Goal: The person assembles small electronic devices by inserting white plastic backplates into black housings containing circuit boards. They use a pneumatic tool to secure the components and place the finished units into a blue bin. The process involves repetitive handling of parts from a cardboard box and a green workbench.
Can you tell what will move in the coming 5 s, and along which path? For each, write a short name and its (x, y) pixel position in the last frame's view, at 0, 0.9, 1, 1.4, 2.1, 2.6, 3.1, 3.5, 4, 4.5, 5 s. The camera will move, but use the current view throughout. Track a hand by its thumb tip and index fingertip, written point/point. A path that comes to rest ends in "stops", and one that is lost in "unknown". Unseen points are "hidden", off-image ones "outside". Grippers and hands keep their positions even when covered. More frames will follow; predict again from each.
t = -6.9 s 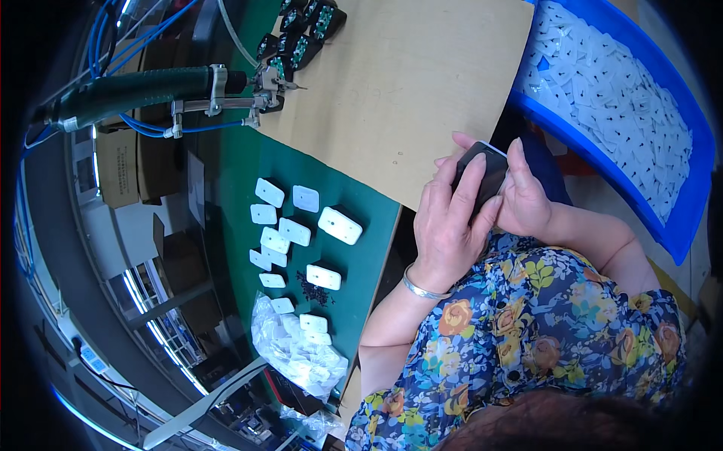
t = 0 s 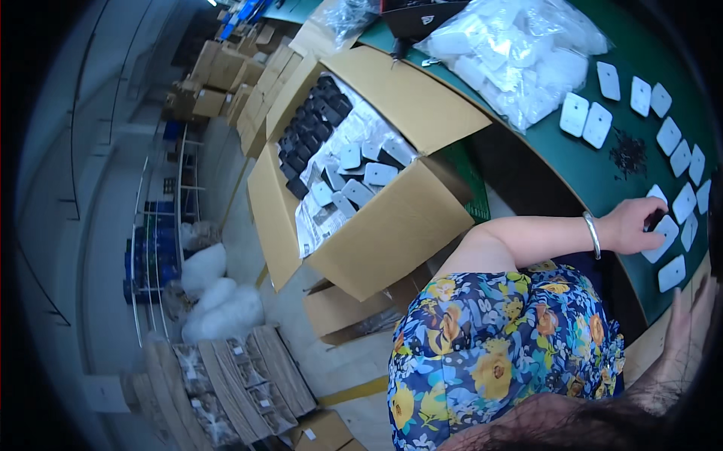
black charger with white backplate: (660, 237) (629, 211) (621, 190) (559, 220) (317, 215) (309, 179) (301, 183) (294, 186) stops
black charger with white backplate: hidden hidden hidden hidden (377, 144) (320, 128) (303, 147) (319, 157) stops
black charger with white backplate: hidden hidden hidden hidden (336, 175) (336, 175) (336, 175) (336, 175) (339, 168) (326, 144) (324, 146)
black charger with white backplate: hidden hidden hidden hidden (332, 194) (332, 194) (332, 194) (332, 194) (331, 194) (312, 196) (300, 177)
left hand: (657, 242)/(661, 212) (623, 197)/(624, 181) (615, 176)/(611, 157) (553, 193)/(561, 171) (332, 219)/(319, 207) (313, 168)/(302, 169) (291, 135)/(305, 139) (319, 152)/(308, 150) (335, 193)/(333, 194) (316, 192)/(316, 185) (305, 175)/(305, 170)
right hand: (680, 285)/(702, 268) (647, 241)/(677, 214) (645, 232)/(674, 203) (633, 212)/(650, 177) (378, 164)/(366, 126) (314, 107)/(316, 129) (287, 138)/(296, 133) (351, 186)/(331, 157) (356, 174)/(331, 155) (344, 143)/(323, 137) (345, 135)/(317, 133)

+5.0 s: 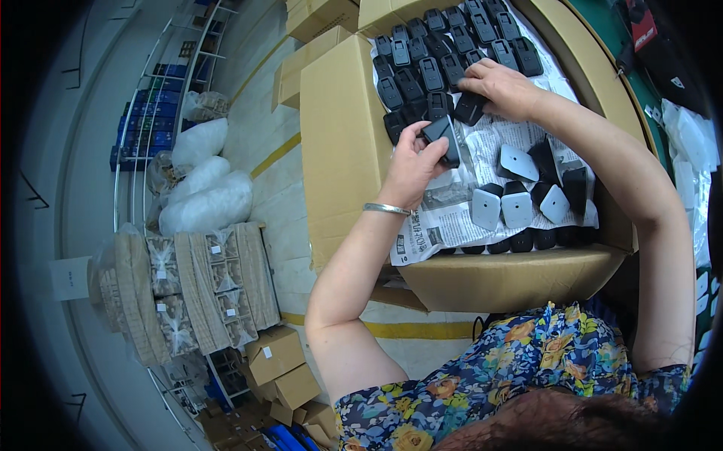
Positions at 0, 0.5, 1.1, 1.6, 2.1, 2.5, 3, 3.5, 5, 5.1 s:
black charger with white backplate: (442, 141) (448, 116) (499, 103) (491, 103) stops
black charger with white backplate: (519, 162) (519, 162) (514, 157) (539, 115) (534, 89) (537, 100) (534, 62) (568, 107) stops
black charger with white backplate: (486, 207) (486, 207) (486, 207) (493, 203) (486, 195) (513, 114) (545, 108) stops
black charger with white backplate: (552, 203) (552, 203) (552, 203) (552, 203) (552, 203) (552, 203) (552, 203) (552, 203) (476, 175) (469, 178)
left hand: (443, 139)/(432, 123) (457, 119)/(435, 100) (509, 95)/(480, 80) (506, 218)/(492, 184) (493, 204)/(486, 166) (509, 111)/(508, 89) (525, 176)/(511, 135) (520, 226)/(522, 194) (440, 177)/(423, 156) (434, 177)/(422, 157)
right hand: (491, 104)/(460, 83) (496, 87)/(476, 68) (518, 182)/(514, 147) (545, 135)/(525, 96) (541, 102)/(520, 61) (532, 105)/(517, 54) (541, 86)/(549, 51) (567, 194)/(563, 154) (491, 183)/(468, 155) (486, 184)/(461, 158)

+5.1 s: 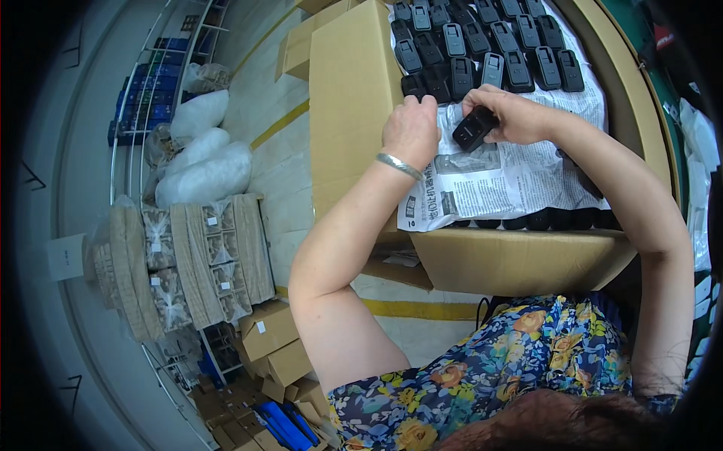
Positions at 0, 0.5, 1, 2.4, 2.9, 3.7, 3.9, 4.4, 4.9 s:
black charger with white backplate: (474, 129) (447, 124) (452, 123) stops
black charger with white backplate: hidden hidden (576, 130) (487, 121) hidden hidden hidden hidden hidden
black charger with white backplate: hidden hidden (594, 172) (513, 133) (514, 123) hidden hidden hidden hidden
black charger with white backplate: hidden hidden hidden hidden hidden (691, 268) (692, 276) (542, 132) (530, 112)
black charger with white backplate: hidden hidden hidden hidden hidden (690, 279) (691, 283) (630, 155) (553, 107)
left hand: (439, 132)/(428, 111) (432, 139)/(430, 107) (588, 146)/(570, 121) (515, 170)/(522, 106) (520, 154)/(514, 92) (677, 269)/(702, 256) (679, 275)/(697, 265) (555, 168)/(540, 98) (535, 137)/(534, 88)
right hand: (491, 141)/(467, 113) (466, 115)/(437, 98) (597, 190)/(605, 152) (516, 135)/(500, 114) (585, 185)/(581, 157) (676, 290)/(705, 273) (682, 292)/(704, 275) (626, 193)/(641, 128) (559, 136)/(552, 87)

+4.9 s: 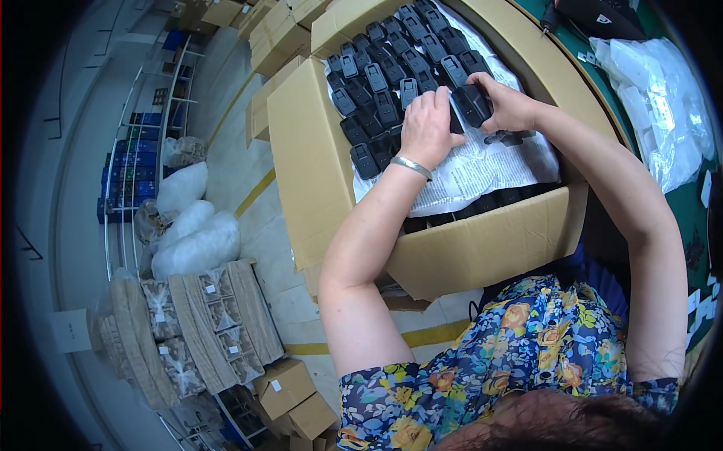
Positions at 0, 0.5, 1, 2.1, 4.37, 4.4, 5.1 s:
black charger with white backplate: (450, 117) (471, 121) (468, 124) hidden hidden hidden hidden
black charger with white backplate: (472, 105) (487, 111) (484, 110) hidden hidden hidden hidden
black charger with white backplate: hidden hidden hidden hidden (511, 88) (513, 88) (554, 90)
black charger with white backplate: hidden hidden hidden hidden (651, 91) (644, 87) (603, 72)
left hand: (463, 138)/(446, 94) (484, 141)/(473, 92) (466, 134)/(460, 100) (461, 151)/(467, 106) (504, 111)/(509, 74) (506, 112)/(511, 75) (543, 107)/(554, 79)
right hand: (485, 129)/(467, 87) (499, 124)/(474, 85) (493, 128)/(471, 87) (489, 146)/(479, 112) (670, 89)/(621, 68) (659, 76)/(608, 63) (607, 53)/(576, 59)

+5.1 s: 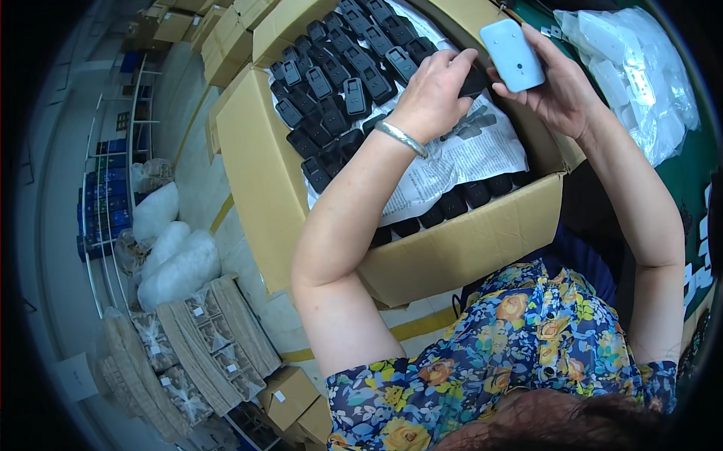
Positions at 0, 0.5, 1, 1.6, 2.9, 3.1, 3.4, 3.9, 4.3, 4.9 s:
black charger with white backplate: (471, 80) (457, 100) (443, 85) hidden (358, 69) stops
black charger with white backplate: (512, 55) (488, 68) (465, 84) hidden (379, 56) stops
black charger with white backplate: (708, 174) (708, 174) (708, 174) (708, 174) (627, 80) (350, 51) (328, 111) (410, 137) (403, 140) (426, 142)
black charger with white backplate: (705, 205) (705, 205) (705, 205) (705, 205) (657, 123) (642, 105) (435, 64) (432, 124) (434, 130) (450, 127)
left hand: (467, 97)/(475, 65) (447, 100)/(459, 77) (445, 76)/(440, 55) (431, 83)/(432, 53) (616, 96)/(618, 60) (379, 56)/(375, 23) (336, 94)/(357, 85) (411, 164)/(431, 135) (411, 164)/(411, 123) (424, 163)/(442, 134)
right hand: (527, 26)/(495, 40) (483, 57)/(478, 54) (476, 78)/(468, 59) (584, 231)/(583, 210) unknown

